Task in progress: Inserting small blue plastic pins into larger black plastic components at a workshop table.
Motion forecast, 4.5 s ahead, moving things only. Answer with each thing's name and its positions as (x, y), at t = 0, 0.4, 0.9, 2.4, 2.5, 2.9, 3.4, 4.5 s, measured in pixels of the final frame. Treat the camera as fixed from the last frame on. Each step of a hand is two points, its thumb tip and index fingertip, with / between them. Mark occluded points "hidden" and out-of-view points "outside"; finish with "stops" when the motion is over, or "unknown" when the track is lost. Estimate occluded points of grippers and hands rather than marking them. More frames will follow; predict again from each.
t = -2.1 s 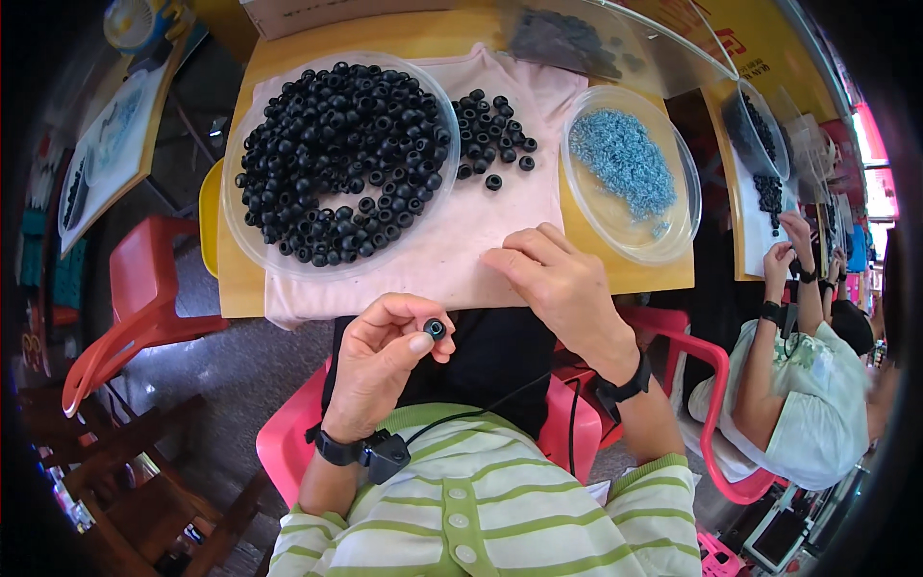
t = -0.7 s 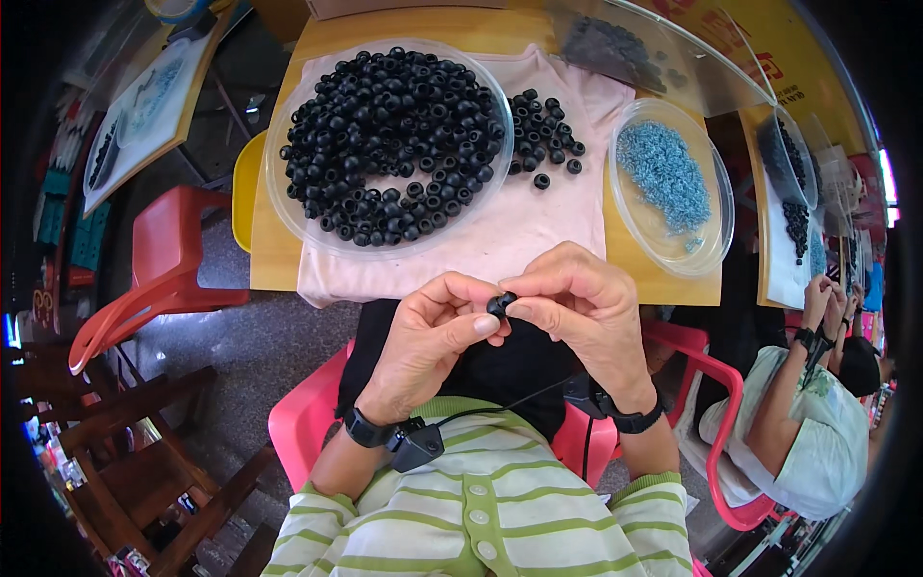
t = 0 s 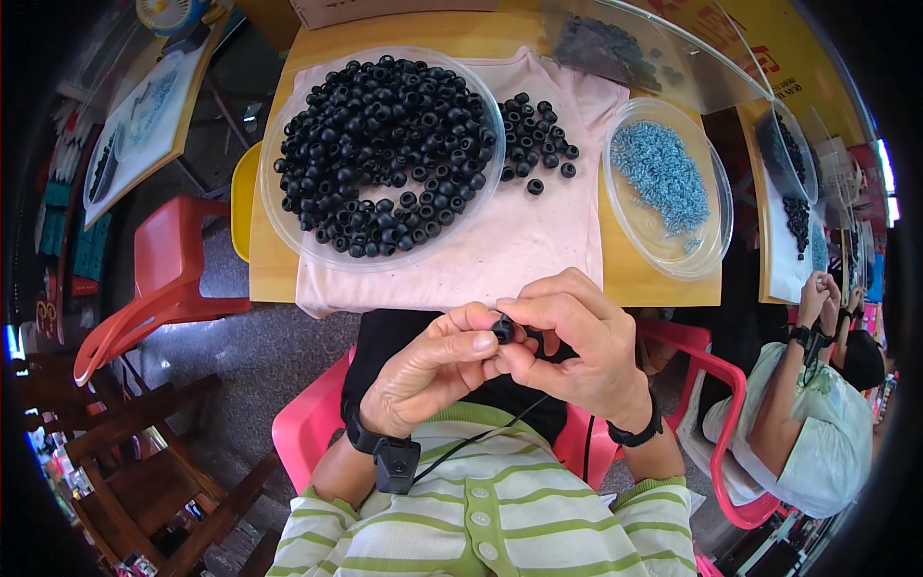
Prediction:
left hand: (487, 334)/(500, 322) (482, 322)/(493, 311) (369, 243)/(388, 210) (463, 282)/(470, 260) (467, 284)/(474, 259) (478, 287)/(481, 263) stops
right hand: (512, 344)/(508, 311) (515, 326)/(508, 302) (681, 9)/(693, 22) (638, 211)/(643, 204) (642, 211)/(646, 204) (536, 273)/(537, 263) (516, 290)/(522, 277) (499, 290)/(512, 284)

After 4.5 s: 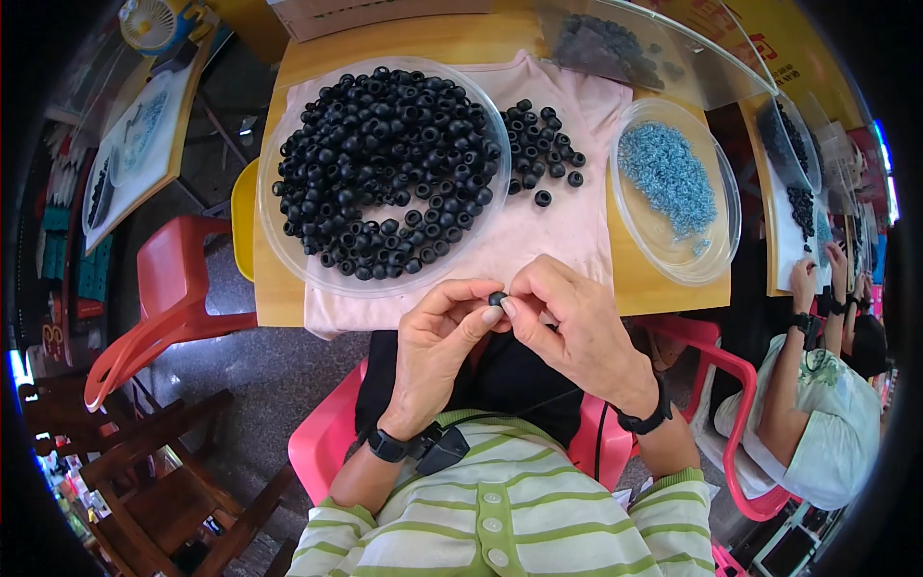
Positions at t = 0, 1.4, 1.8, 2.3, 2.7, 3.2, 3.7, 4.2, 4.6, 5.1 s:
large black plastic bead: (498, 300) (518, 356) (518, 354) (505, 328) (485, 327) (518, 346) (536, 365) (544, 354) (545, 356) hidden
small blue pin: hidden (535, 357) (534, 355) (506, 339) (487, 327) (521, 346) hidden hidden hidden hidden
small black plastic plug: hidden (564, 245) (564, 245) (564, 245) (558, 245) (562, 321) (558, 371) hidden hidden hidden
left hand: (490, 309)/(492, 283) (511, 375)/(512, 343) (512, 370)/(511, 340) (499, 341)/(501, 315) (474, 329)/(484, 316) (507, 360)/(511, 336) (524, 380)/(526, 358) (526, 363)/(534, 352) (519, 364)/(530, 348) (382, 232)/(383, 221)
right hand: (511, 307)/(524, 301) (546, 366)/(546, 350) (542, 363)/(547, 348) (540, 352)/(530, 322) (573, 261)/(567, 238) (567, 325)/(567, 306) (562, 368)/(557, 348) (557, 367)/(562, 338) (552, 360)/(560, 344) (678, 1)/(689, 14)

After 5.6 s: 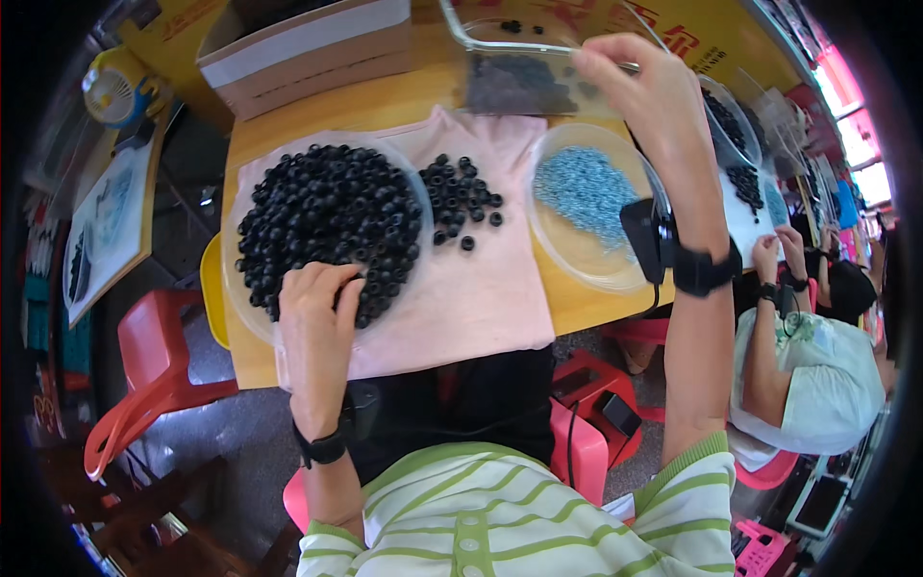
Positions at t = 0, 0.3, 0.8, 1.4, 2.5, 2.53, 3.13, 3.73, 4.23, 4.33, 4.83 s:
large black plastic bead: hidden hidden hidden (367, 328) (395, 379) (395, 380) (396, 391) (441, 392) (446, 392) (448, 388) (472, 361)
small blue pin: hidden hidden hidden (535, 312) (398, 379) (397, 379) (397, 390) (443, 391) (447, 391) (449, 386) hidden
small black plastic plug: hidden hidden hidden hidden hidden hidden hidden hidden (485, 299) (487, 302) (483, 348)
left hand: (353, 286)/(350, 274) (345, 287)/(350, 269) (348, 288)/(345, 277) (362, 339)/(362, 309) (388, 390)/(385, 369) (388, 392)/(384, 372) (390, 402)/(386, 382) (435, 402)/(433, 384) (438, 400)/(440, 377) (437, 396)/(442, 373) (462, 371)/(464, 348)
right hand: (585, 60)/(596, 62) (618, 241)/(615, 234) (615, 248)/(616, 242) (550, 310)/(552, 295) (416, 364)/(413, 343) (413, 346)/(414, 330) (368, 293)/(366, 285) (510, 314)/(496, 299) (493, 309)/(495, 300) (495, 310)/(496, 302) (490, 357)/(486, 336)

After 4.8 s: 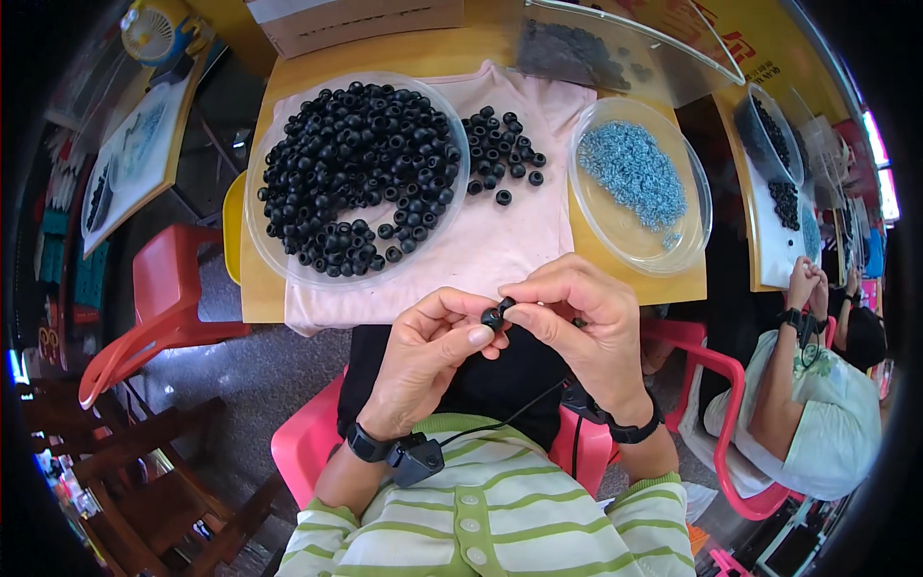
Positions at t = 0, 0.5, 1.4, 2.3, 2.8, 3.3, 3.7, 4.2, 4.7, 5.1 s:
large black plastic bead: (492, 319) (491, 320) (489, 258) hidden hidden hidden hidden hidden hidden hidden
large black plastic bead: hidden hidden hidden (376, 222) (476, 303) (496, 325) (499, 329) (491, 317) (479, 331) (470, 338)
small blue pin: hidden hidden hidden hidden hidden hidden hidden (599, 243) (490, 342) (474, 340)
left hand: (479, 328)/(485, 305) (479, 332)/(484, 312) (447, 301)/(457, 267) (372, 236)/(365, 219) (472, 317)/(468, 286) (495, 339)/(494, 316) (499, 338)/(497, 314) (472, 323)/(492, 300) (462, 340)/(474, 314) (454, 349)/(463, 324)
right hand: (511, 315)/(511, 292) (508, 319)/(506, 302) (504, 271)/(515, 242) (671, 112)/(672, 112) (649, 231)/(653, 229) (637, 231)/(638, 231) (605, 220)/(608, 215) (605, 251)/(608, 237) (494, 358)/(498, 334) (475, 358)/(474, 325)

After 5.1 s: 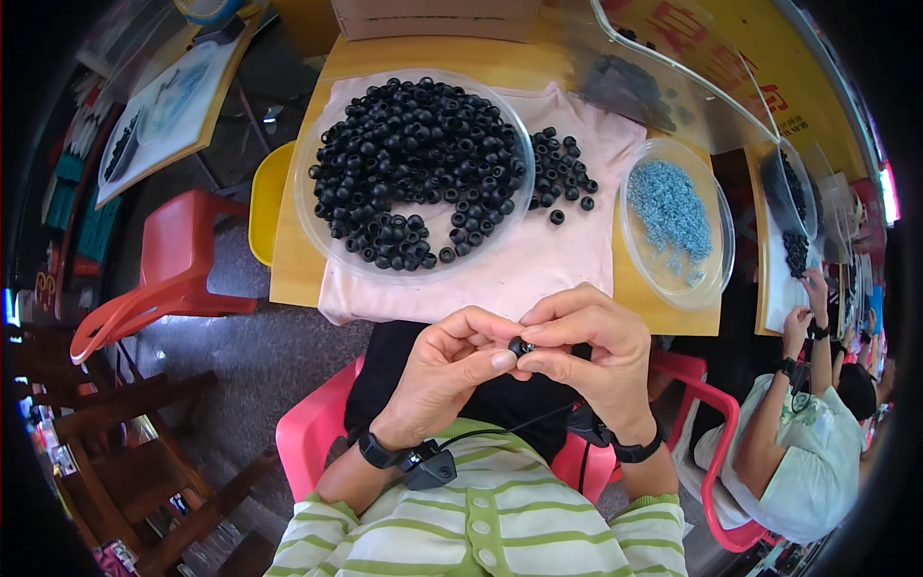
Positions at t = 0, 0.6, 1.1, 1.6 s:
large black plastic bead: (518, 346) (466, 337) (478, 345) (482, 350)
small blue pin: (525, 348) (469, 339) (480, 347) (483, 350)
left hand: (501, 355)/(512, 331) (450, 337)/(464, 325) (461, 349)/(477, 335) (473, 350)/(474, 339)
right hand: (522, 366)/(529, 334) (450, 243)/(446, 234) (438, 236)/(438, 228) (566, 286)/(564, 276)

